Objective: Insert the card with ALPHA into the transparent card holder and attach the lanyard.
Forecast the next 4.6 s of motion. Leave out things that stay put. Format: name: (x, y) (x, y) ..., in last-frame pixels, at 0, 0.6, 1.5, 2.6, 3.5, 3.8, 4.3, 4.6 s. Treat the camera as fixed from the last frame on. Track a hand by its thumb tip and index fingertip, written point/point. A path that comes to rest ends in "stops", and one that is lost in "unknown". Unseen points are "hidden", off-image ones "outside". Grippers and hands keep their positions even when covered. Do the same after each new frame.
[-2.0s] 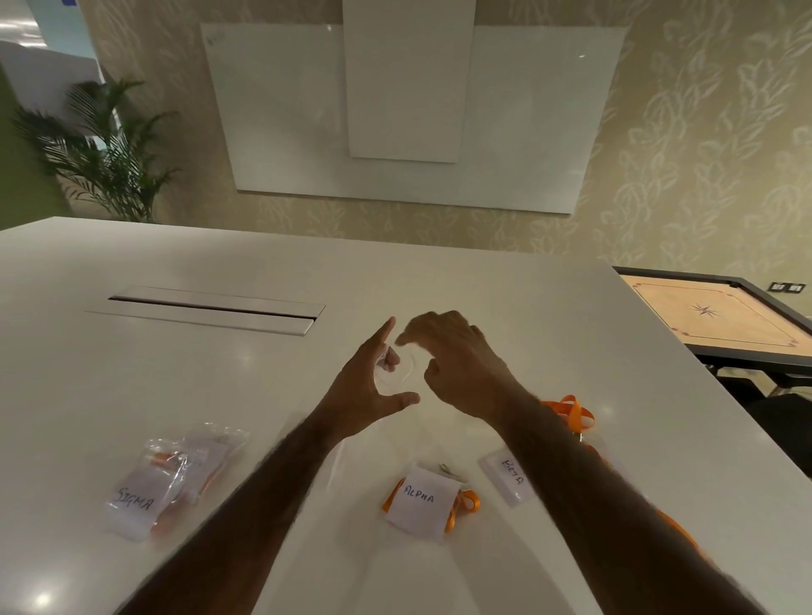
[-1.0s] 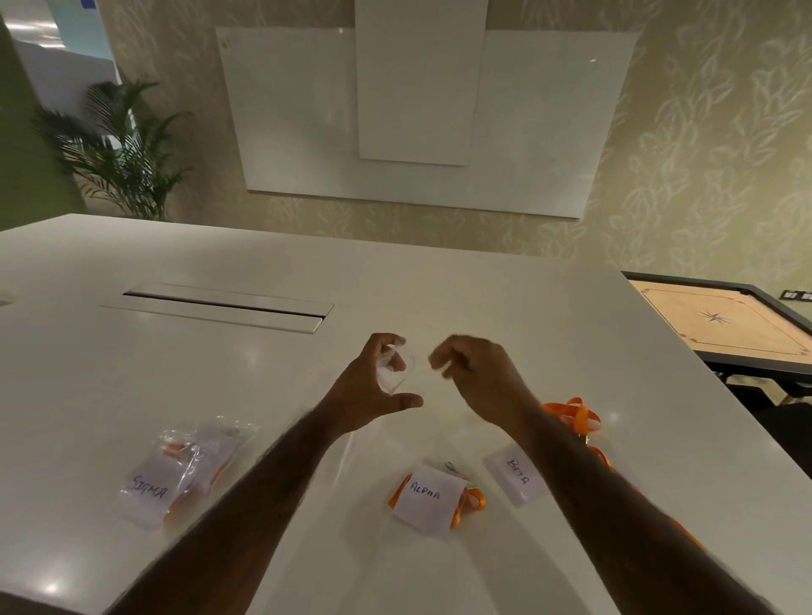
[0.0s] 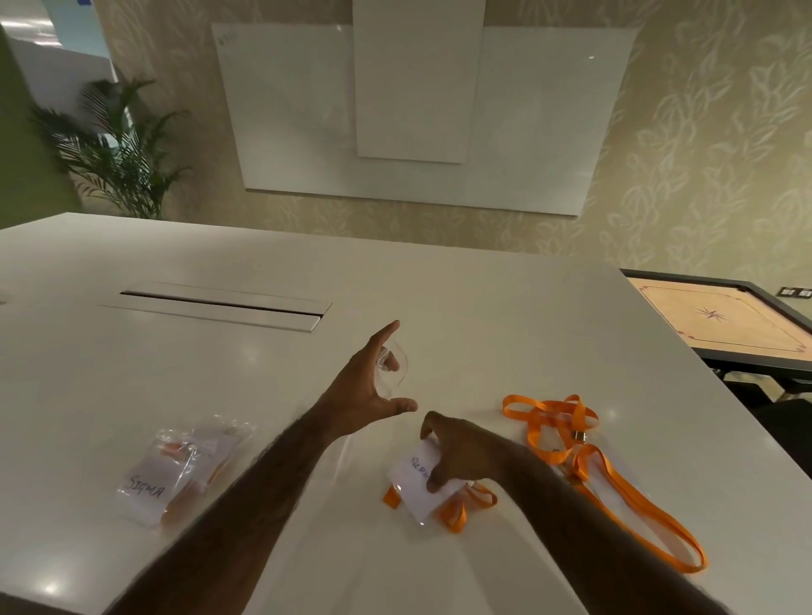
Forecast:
small clear plastic bag: (391, 368) (385, 372) (381, 371) (396, 365) (414, 369) (406, 354) (394, 327) (396, 325)
ALPHA badge with orange lanyard: (424, 481) (436, 456) (448, 417) (430, 358) (424, 365) (411, 356) (395, 336) (398, 334)
left hand: (417, 405)/(397, 325) (410, 404)/(393, 328) (405, 400)/(387, 322) (423, 389)/(409, 333) (437, 397)/(424, 308) (428, 381)/(412, 298) (420, 332)/(403, 281) (327, 361)/(355, 343)
right hand: (429, 487)/(424, 439) (421, 441)/(424, 432) (445, 403)/(441, 397) (419, 335)/(430, 335) (427, 347)/(430, 346) (415, 335)/(414, 340) (391, 402)/(413, 358) (383, 378)/(402, 361)

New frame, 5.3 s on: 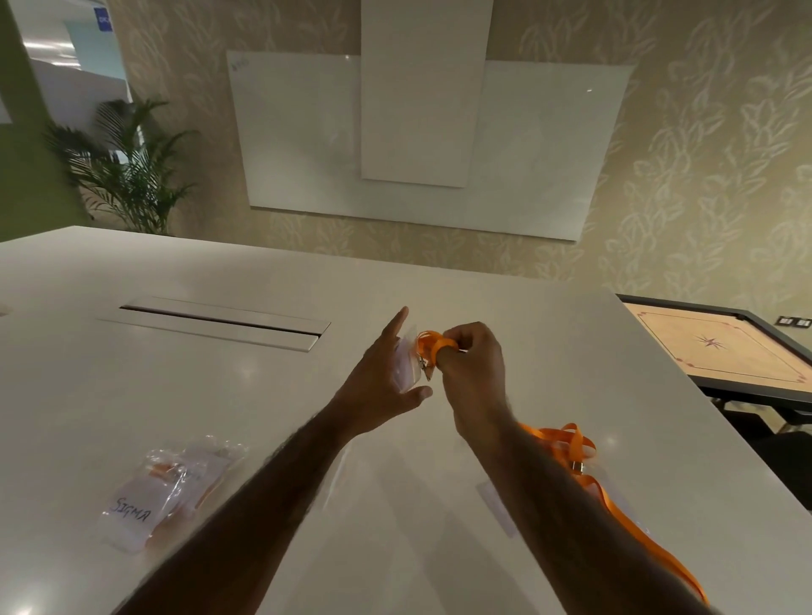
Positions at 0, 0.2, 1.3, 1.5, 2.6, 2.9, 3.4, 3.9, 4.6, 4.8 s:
small clear plastic bag: (406, 361) (404, 366) (416, 359) (410, 364) (426, 387) (418, 375) (414, 381) (416, 369) (425, 381) (431, 384)
ALPHA badge with orange lanyard: (410, 361) (409, 363) (419, 357) (412, 365) (424, 393) (416, 382) (411, 386) (415, 377) (424, 387) (428, 391)
left hand: (438, 391)/(406, 311) (438, 394)/(411, 309) (458, 397)/(419, 295) (450, 405)/(410, 302) (424, 361)/(431, 366) (407, 334)/(414, 337) (403, 330)/(412, 337) (412, 322)/(426, 335) (419, 336)/(435, 348) (421, 339)/(437, 348)
right hand: (440, 353)/(439, 344) (423, 371)/(421, 365) (428, 374)/(429, 373) (436, 324)/(433, 340) (445, 370)/(445, 386) (438, 329)/(438, 341) (432, 356)/(426, 338) (425, 357)/(430, 352) (446, 353)/(437, 363) (444, 368)/(438, 368)

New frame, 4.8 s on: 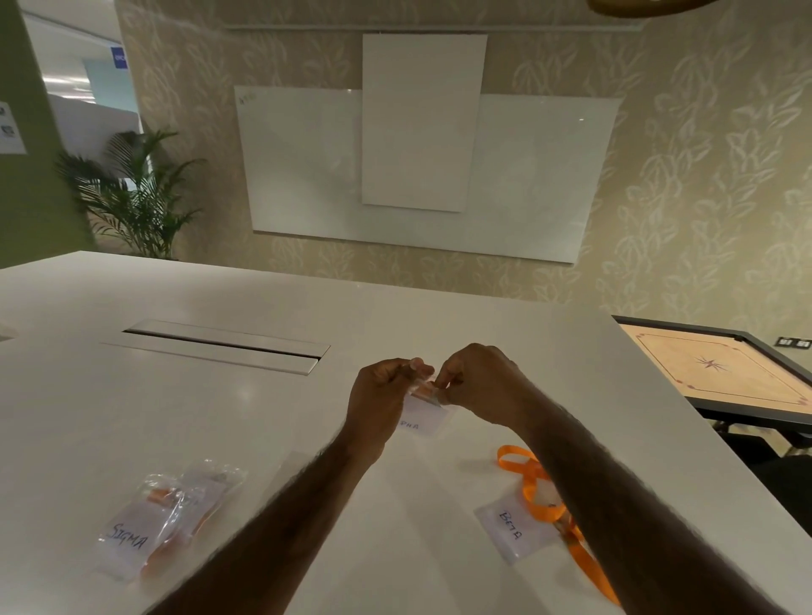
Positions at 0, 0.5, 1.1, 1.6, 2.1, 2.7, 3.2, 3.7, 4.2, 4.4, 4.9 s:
small clear plastic bag: (428, 407) (427, 406) (430, 411) (429, 402) (435, 389) (430, 393) (436, 395) (432, 398) (428, 399) (430, 399) (435, 406)
ALPHA badge with orange lanyard: (425, 413) (425, 412) (428, 417) (427, 407) (434, 399) (428, 400) (435, 405) (429, 407) (426, 408) (429, 409) (434, 414)
left hand: (417, 362)/(433, 371) (417, 350)/(432, 361) (416, 356)/(427, 361) (421, 362)/(431, 364) (426, 358)/(428, 342) (426, 352)/(425, 331) (436, 372)/(426, 377) (434, 374)/(428, 379) (423, 354)/(421, 378) (423, 364)/(431, 370) (436, 364)/(432, 377)
right hand: (440, 390)/(435, 390) (452, 376)/(440, 385) (438, 376)/(441, 386) (438, 366)/(442, 363) (450, 362)/(449, 368) (447, 373)/(449, 374) (454, 368)/(454, 374) (458, 384)/(458, 379) (455, 374)/(454, 378) (459, 382)/(455, 380) (463, 376)/(458, 380)

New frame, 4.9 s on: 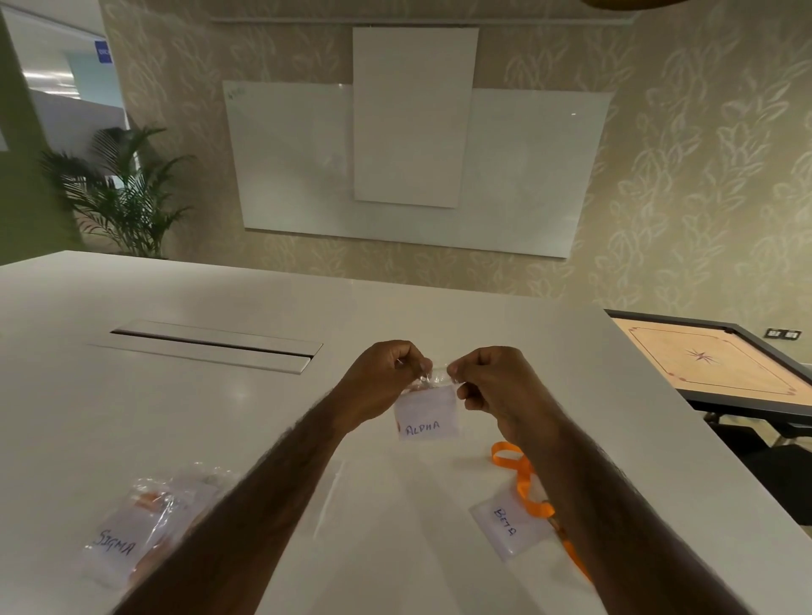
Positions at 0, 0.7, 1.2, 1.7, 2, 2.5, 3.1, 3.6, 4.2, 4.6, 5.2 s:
small clear plastic bag: (428, 404) (433, 417) (437, 421) (437, 418) (437, 414) (431, 406) (432, 419) (436, 414) (433, 407) (437, 407) (437, 418)
ALPHA badge with orange lanyard: (426, 413) (432, 424) (434, 429) (436, 426) (437, 421) (430, 413) (431, 427) (435, 420) (431, 413) (435, 413) (435, 424)
left hand: (428, 362)/(424, 375) (432, 377)/(438, 388) (433, 379)/(437, 387) (423, 384)/(421, 389) (423, 382)/(423, 389) (422, 377)/(422, 379) (429, 380)/(428, 388) (437, 376)/(439, 382) (434, 365)/(431, 373) (439, 364)/(438, 371) (434, 371)/(434, 377)

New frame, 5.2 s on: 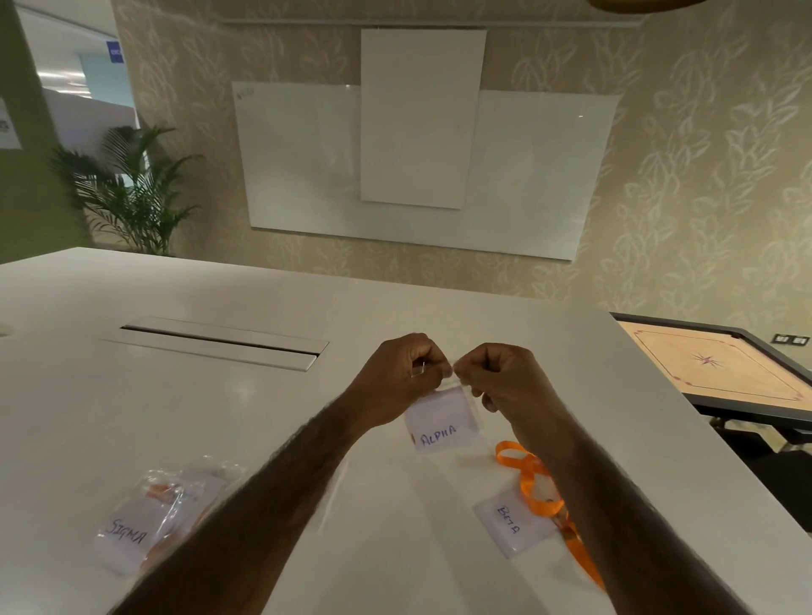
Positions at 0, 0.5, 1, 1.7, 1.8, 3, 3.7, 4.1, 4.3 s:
small clear plastic bag: (443, 415) (454, 399) (444, 403) (448, 412) (449, 415) (398, 418) (222, 480) (129, 508) (122, 511)
ALPHA badge with orange lanyard: (441, 421) (454, 408) (443, 410) (447, 424) (447, 427) (395, 430) (214, 488) (116, 514) (108, 521)
left hand: (441, 369)/(441, 375) (429, 370)/(428, 374) (425, 377)/(430, 379) (416, 379)/(412, 387) (417, 380)/(414, 389) (382, 367)/(387, 375) (181, 471)/(183, 480) (81, 502)/(86, 510) (78, 505)/(79, 517)
right hand: (459, 372)/(460, 377) (473, 367)/(472, 373) (455, 376)/(450, 382) (460, 389)/(463, 395) (460, 391)/(461, 396) (445, 399)/(442, 407) (251, 457)/(260, 463) (162, 481)/(178, 490) (152, 484)/(168, 493)

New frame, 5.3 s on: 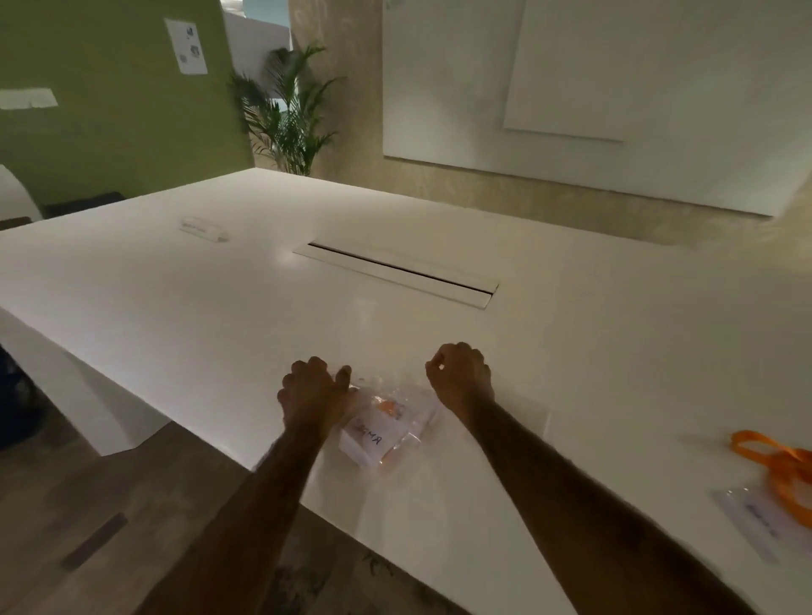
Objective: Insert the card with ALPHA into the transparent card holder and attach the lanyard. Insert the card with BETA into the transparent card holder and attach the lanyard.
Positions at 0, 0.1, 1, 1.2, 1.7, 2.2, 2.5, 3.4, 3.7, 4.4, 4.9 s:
BETA badge with orange lanyard: (765, 521) (765, 521) (781, 522) (786, 534) (753, 531) (738, 520) (766, 494) outside outside outside outside
left hand: (349, 367)/(329, 370) (375, 358)/(353, 353) outside/(799, 487) outside/(776, 486) outside/(777, 477) (811, 535)/(754, 478) outside/(799, 460) outside outside outside outside
right hand: (442, 361)/(443, 368) (482, 364)/(483, 371) outside outside outside outside outside outside outside outside outside

